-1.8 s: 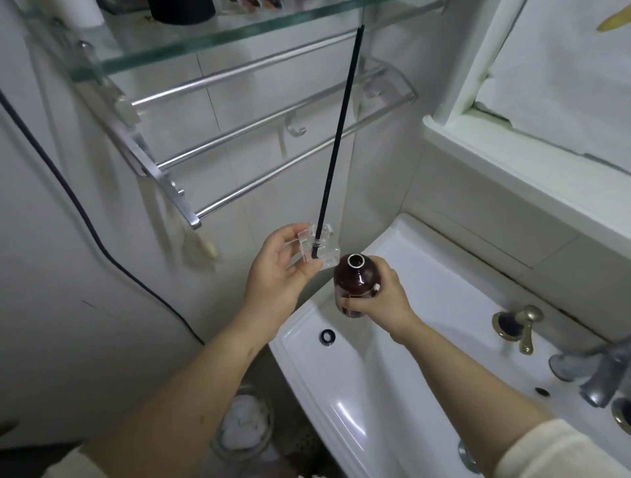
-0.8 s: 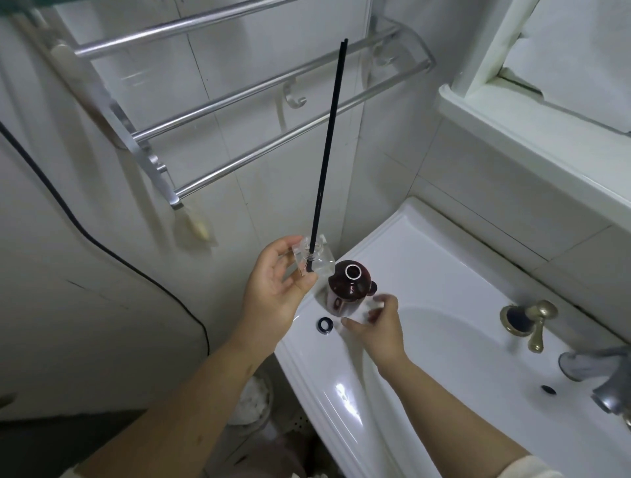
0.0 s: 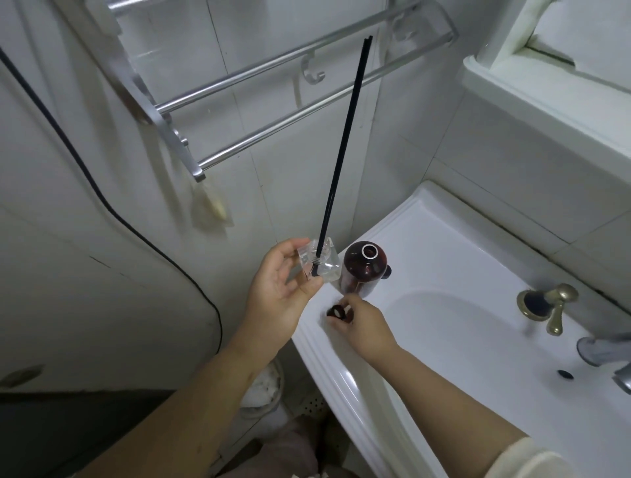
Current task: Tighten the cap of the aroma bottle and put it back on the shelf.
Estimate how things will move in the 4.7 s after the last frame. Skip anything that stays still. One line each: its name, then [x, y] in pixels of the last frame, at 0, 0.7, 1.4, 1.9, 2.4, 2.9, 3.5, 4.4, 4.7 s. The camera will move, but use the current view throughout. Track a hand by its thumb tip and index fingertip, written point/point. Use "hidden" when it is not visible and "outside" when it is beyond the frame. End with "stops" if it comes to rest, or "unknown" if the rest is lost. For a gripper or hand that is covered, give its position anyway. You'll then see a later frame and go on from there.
clear glass aroma bottle with black reeds: [319, 261] [326, 228] [315, 238] [319, 225] [316, 199] [319, 185] [329, 193] [343, 196] [340, 191]
black ring cap: [338, 312] [417, 68] outside [343, 66] [309, 157] [313, 128] [333, 141] [349, 142] [349, 135]
left hand: [323, 279]/[311, 244] [323, 244]/[320, 198] [313, 256]/[308, 210] [315, 244]/[311, 197] [308, 211]/[307, 157] [312, 197]/[313, 137] [324, 208]/[320, 137] [337, 210]/[334, 138] [344, 206]/[334, 135]
right hand: [332, 316]/[341, 312] [425, 60]/[402, 68] outside [331, 84]/[330, 58] [310, 180]/[296, 137] [311, 157]/[314, 53] [322, 169]/[326, 67] [352, 170]/[329, 96] [309, 188]/[326, 80]

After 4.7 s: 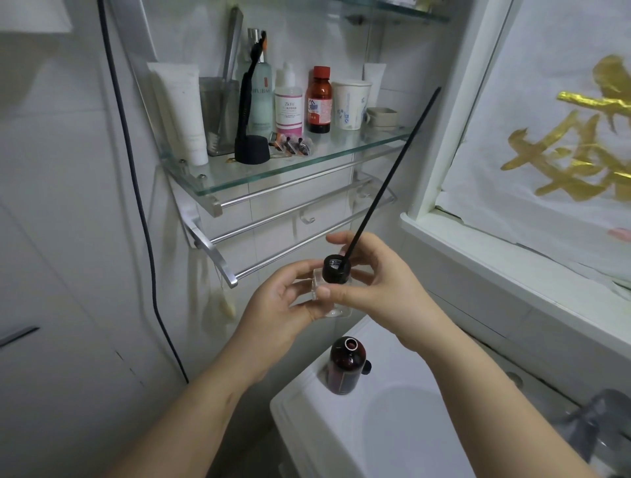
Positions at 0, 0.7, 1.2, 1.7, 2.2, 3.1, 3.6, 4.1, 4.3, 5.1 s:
clear glass aroma bottle with black reeds: [331, 294] [326, 289] [327, 291] [328, 291] [328, 290] [329, 291] [323, 287] [315, 229] [306, 170] outside
black ring cap: [336, 268] [330, 264] [332, 265] [333, 266] [332, 266] [332, 267] [327, 261] [317, 194] [302, 126] outside
left hand: [334, 301]/[327, 265] [323, 297]/[320, 260] [324, 299]/[321, 260] [324, 301]/[322, 261] [325, 301]/[321, 260] [328, 299]/[323, 261] [324, 296]/[320, 257] [319, 229]/[311, 196] [308, 160]/[307, 126] outside
right hand: [317, 292]/[324, 243] [332, 278]/[324, 237] [325, 281]/[321, 250] [321, 282]/[326, 256] [320, 282]/[321, 255] [322, 282]/[321, 250] [319, 270]/[312, 249] [308, 199]/[303, 184] [300, 121]/[288, 113] outside

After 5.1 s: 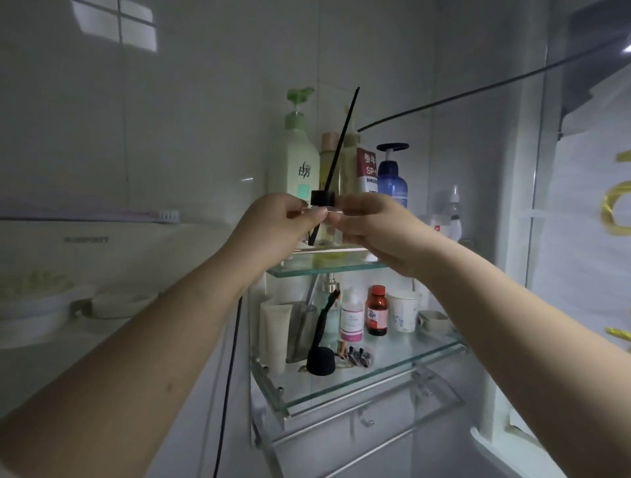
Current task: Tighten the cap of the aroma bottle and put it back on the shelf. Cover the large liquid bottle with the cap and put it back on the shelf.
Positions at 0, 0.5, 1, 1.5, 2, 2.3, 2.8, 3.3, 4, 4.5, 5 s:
clear glass aroma bottle with black reeds: [320, 228] [307, 228] [304, 247] stops
black ring cap: [322, 198] [307, 206] [306, 226] stops
left hand: [326, 204]/[320, 214] [312, 211]/[311, 215] [311, 232]/[305, 241] [314, 238]/[320, 213] [372, 427]/[389, 411] outside outside outside outside outside outside
right hand: [330, 219]/[321, 205] [311, 221]/[307, 217] [310, 238]/[305, 232] [346, 254]/[342, 241] [378, 423]/[374, 413] outside outside outside outside outside outside

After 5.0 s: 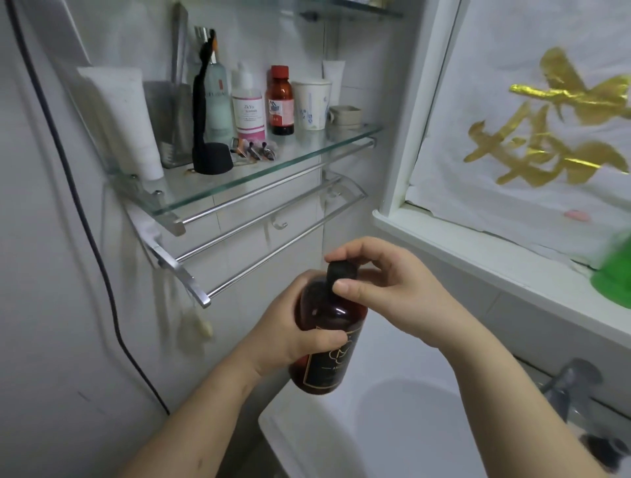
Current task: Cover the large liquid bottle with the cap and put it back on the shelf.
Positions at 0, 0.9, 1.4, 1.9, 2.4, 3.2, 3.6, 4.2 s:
large brown bottle: [328, 333] [318, 342] [306, 338] [312, 353] [324, 308] [340, 127] [317, 98] [300, 92]
small solid black cap: [341, 273] [329, 284] [317, 281] [316, 281] [334, 254] [341, 58] [316, 35] [298, 35]
left hand: [342, 337]/[342, 284] [343, 348]/[330, 291] [336, 336]/[316, 291] [319, 352]/[333, 284] [351, 311]/[332, 257] [359, 108]/[340, 90] [326, 74]/[316, 70] [303, 72]/[296, 74]
right hand: [330, 286]/[327, 263] [326, 293]/[316, 257] [303, 287]/[302, 262] [314, 285]/[290, 285] [322, 258]/[310, 253] [330, 149]/[344, 95] [305, 115]/[327, 74] [288, 116]/[312, 91]

